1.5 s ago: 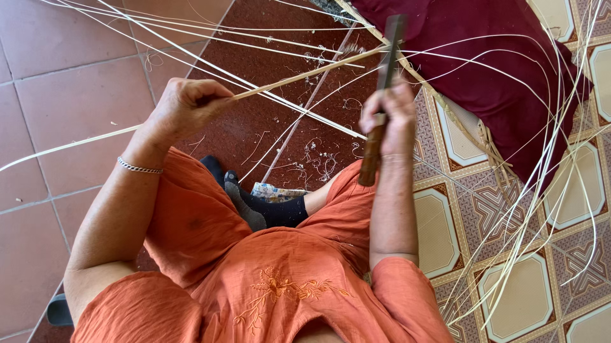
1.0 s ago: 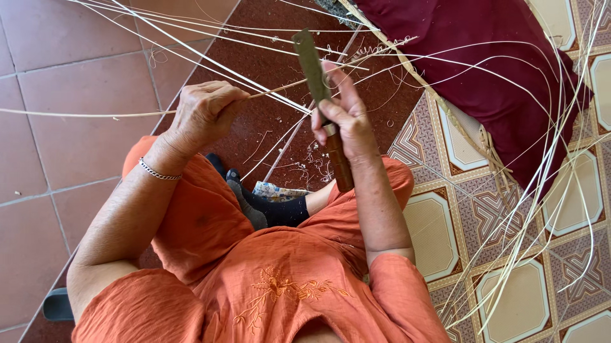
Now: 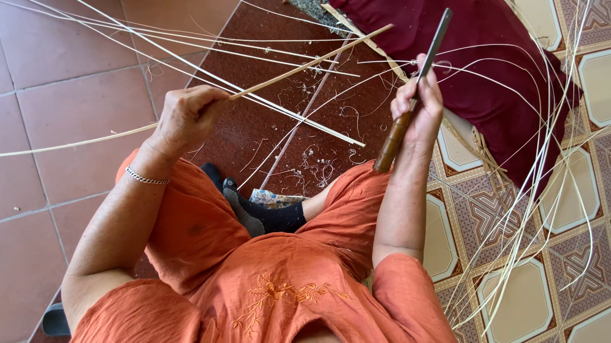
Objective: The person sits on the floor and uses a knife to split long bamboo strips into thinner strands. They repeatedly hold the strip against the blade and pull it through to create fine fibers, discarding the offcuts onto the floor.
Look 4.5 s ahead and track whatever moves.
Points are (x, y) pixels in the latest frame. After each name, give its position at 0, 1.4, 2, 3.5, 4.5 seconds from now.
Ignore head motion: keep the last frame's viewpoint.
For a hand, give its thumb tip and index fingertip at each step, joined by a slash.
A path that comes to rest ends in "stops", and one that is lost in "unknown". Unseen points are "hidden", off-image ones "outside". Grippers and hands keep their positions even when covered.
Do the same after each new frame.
knife with wooden handle: (414, 92) (273, 129) (249, 166) (271, 144) (277, 145)
long bamboo strip: (196, 110) (229, 111) (213, 160) (221, 171) (205, 178)
left hand: (227, 102)/(228, 98) (238, 108)/(237, 103) (198, 175)/(200, 166) (165, 224)/(170, 216) (191, 193)/(194, 190)
right hand: (424, 75)/(422, 51) (266, 117)/(260, 97) (243, 165)/(233, 145) (269, 138)/(268, 134) (273, 134)/(274, 133)

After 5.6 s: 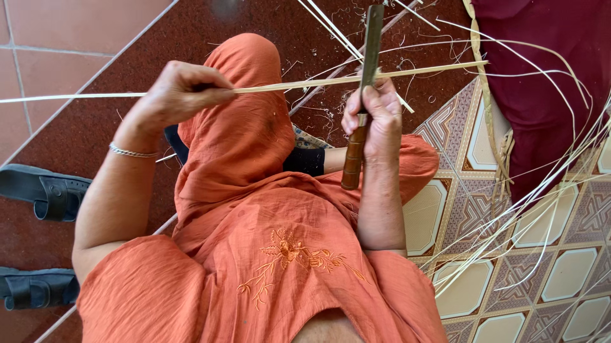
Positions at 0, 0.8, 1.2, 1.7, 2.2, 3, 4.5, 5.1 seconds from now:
knife with wooden handle: (365, 97) (344, 107) (362, 144) (364, 162) (367, 127) (361, 133) (362, 140) (360, 139)
long bamboo strip: (234, 91) (191, 87) (182, 73) (185, 70) (176, 73) (172, 66) (176, 61) (173, 59)
left hand: (232, 98)/(235, 94) (300, 90)/(301, 85) (290, 81)/(286, 79) (297, 86)/(298, 85) (300, 92)/(303, 90) (337, 113)/(332, 109) (336, 123)/(332, 118) (335, 123)/(331, 117)
right hand: (368, 87)/(365, 83) (344, 98)/(342, 91) (379, 120)/(364, 104) (386, 154)/(367, 127) (379, 136)/(364, 104) (380, 134)/(348, 102) (383, 150)/(346, 115) (382, 150)/(344, 118)

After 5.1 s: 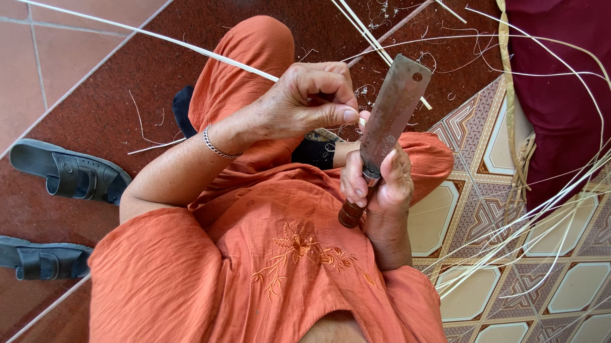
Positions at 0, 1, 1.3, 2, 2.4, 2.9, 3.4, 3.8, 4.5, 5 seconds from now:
knife with wooden handle: (379, 141) (377, 145) (375, 146) (383, 147) (385, 146) (386, 134) (394, 128) (392, 128) (381, 125) (382, 119)
long bamboo strip: (191, 47) (197, 43) (194, 46) (211, 67) (208, 59) (199, 82) (205, 85) (203, 89) (207, 78) (204, 83)
left hand: (354, 123)/(350, 116) (358, 132)/(348, 122) (359, 133)/(348, 122) (357, 133)/(348, 122) (361, 137)/(349, 127) (360, 130)/(357, 125) (358, 118)/(344, 120) (361, 122)/(352, 122) (387, 143)/(347, 115) (377, 118)/(355, 123)
right hand: (401, 154)/(364, 117) (391, 162)/(365, 123) (388, 161)/(365, 120) (403, 160)/(365, 119) (403, 158)/(362, 123) (406, 142)/(366, 117) (416, 136)/(361, 118) (411, 136)/(362, 117) (398, 133)/(368, 118) (404, 122)/(372, 117)

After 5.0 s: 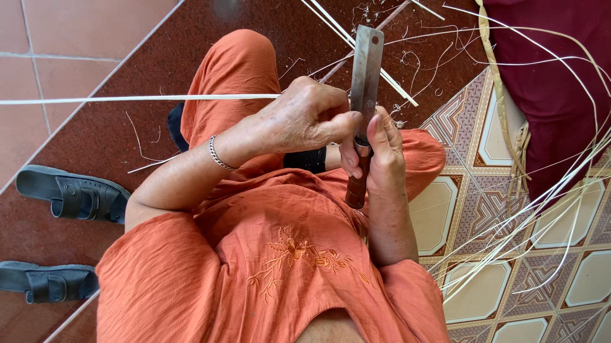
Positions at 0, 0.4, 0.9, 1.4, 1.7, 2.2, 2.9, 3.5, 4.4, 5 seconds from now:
knife with wooden handle: (362, 116) (385, 106) (445, 102) (483, 101) (495, 104) (350, 102) (360, 119) (356, 114) (377, 105) (417, 104)
long bamboo strip: (186, 97) (191, 98) (251, 98) (252, 96) (261, 91) (288, 83) (307, 96) (316, 99) (333, 93) (313, 88)
left hand: (355, 116)/(336, 123) (297, 96)/(296, 116) (234, 82)/(240, 97) (147, 75)/(156, 99) (168, 77)/(177, 100) (260, 94)/(262, 117) (335, 98)/(325, 97) (343, 99)/(335, 97) (336, 73)/(346, 72) (216, 57)/(238, 62)
right hand: (382, 118)/(352, 115) (409, 100)/(366, 96) (469, 96)/(427, 89) (510, 98)/(473, 91) (522, 110)/(487, 82) (368, 91)/(332, 77) (381, 107)/(337, 93) (375, 108)/(342, 102) (401, 96)/(362, 89) (440, 97)/(402, 83)

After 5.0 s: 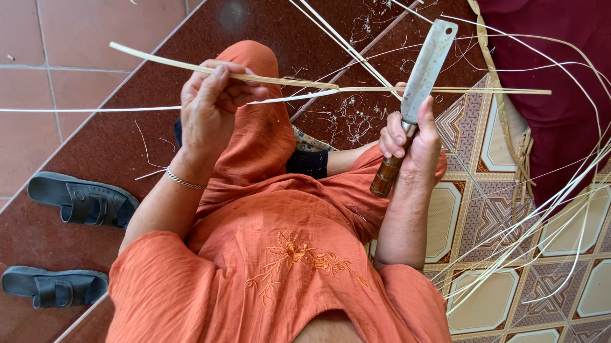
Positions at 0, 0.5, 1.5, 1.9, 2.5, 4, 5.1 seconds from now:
knife with wooden handle: (413, 108) (411, 107) (332, 116) (330, 108) (377, 103) (357, 134) (435, 225)
long bamboo strip: (310, 94) (302, 90) (291, 105) (256, 105) (280, 98) (315, 122) (274, 176)
left hand: (216, 67)/(237, 71) (139, 49)/(166, 60) (196, 11)/(233, 16) (362, 92)/(355, 63) (266, 20)/(277, 27) (308, 124)/(305, 119) (271, 184)/(263, 162)
right hand: (435, 100)/(398, 88) (435, 98)/(397, 86) (350, 106)/(313, 95) (337, 96)/(322, 112) (400, 89)/(359, 90) (376, 133)/(329, 116) (427, 251)/(365, 225)

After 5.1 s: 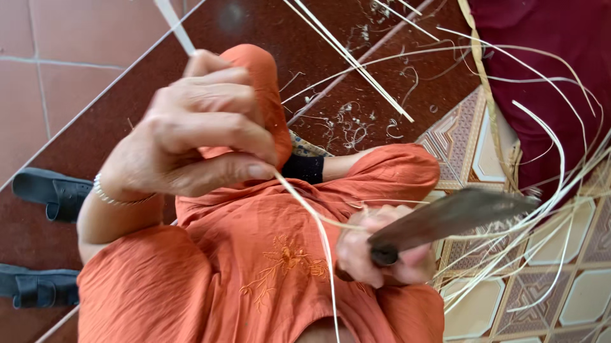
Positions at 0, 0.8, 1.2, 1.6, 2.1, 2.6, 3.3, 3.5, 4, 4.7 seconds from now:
knife with wooden handle: (434, 227) (420, 124) (424, 109) (431, 98) (413, 83) (416, 100) (314, 79) (323, 69) (328, 63) (330, 98)
long bamboo strip: (277, 173) (276, 118) (271, 105) (266, 92) (260, 83) (269, 64) (275, 64) (272, 52) (271, 47) (301, 85)
left hand: (275, 181)/(267, 159) (261, 114)/(261, 112) (252, 101)/(245, 94) (241, 85)/(240, 80) (243, 87)/(248, 82) (251, 69)/(253, 67) (261, 67)/(266, 64) (253, 58)/(257, 56) (239, 55)/(242, 56) (284, 92)/(284, 91)
right hand: (425, 252)/(365, 225) (438, 125)/(398, 106) (444, 110)/(403, 91) (453, 95)/(415, 79) (435, 73)/(403, 62) (431, 107)/(381, 67) (330, 61)/(292, 63) (340, 50)/(301, 49) (339, 37)/(309, 43) (352, 88)/(304, 75)

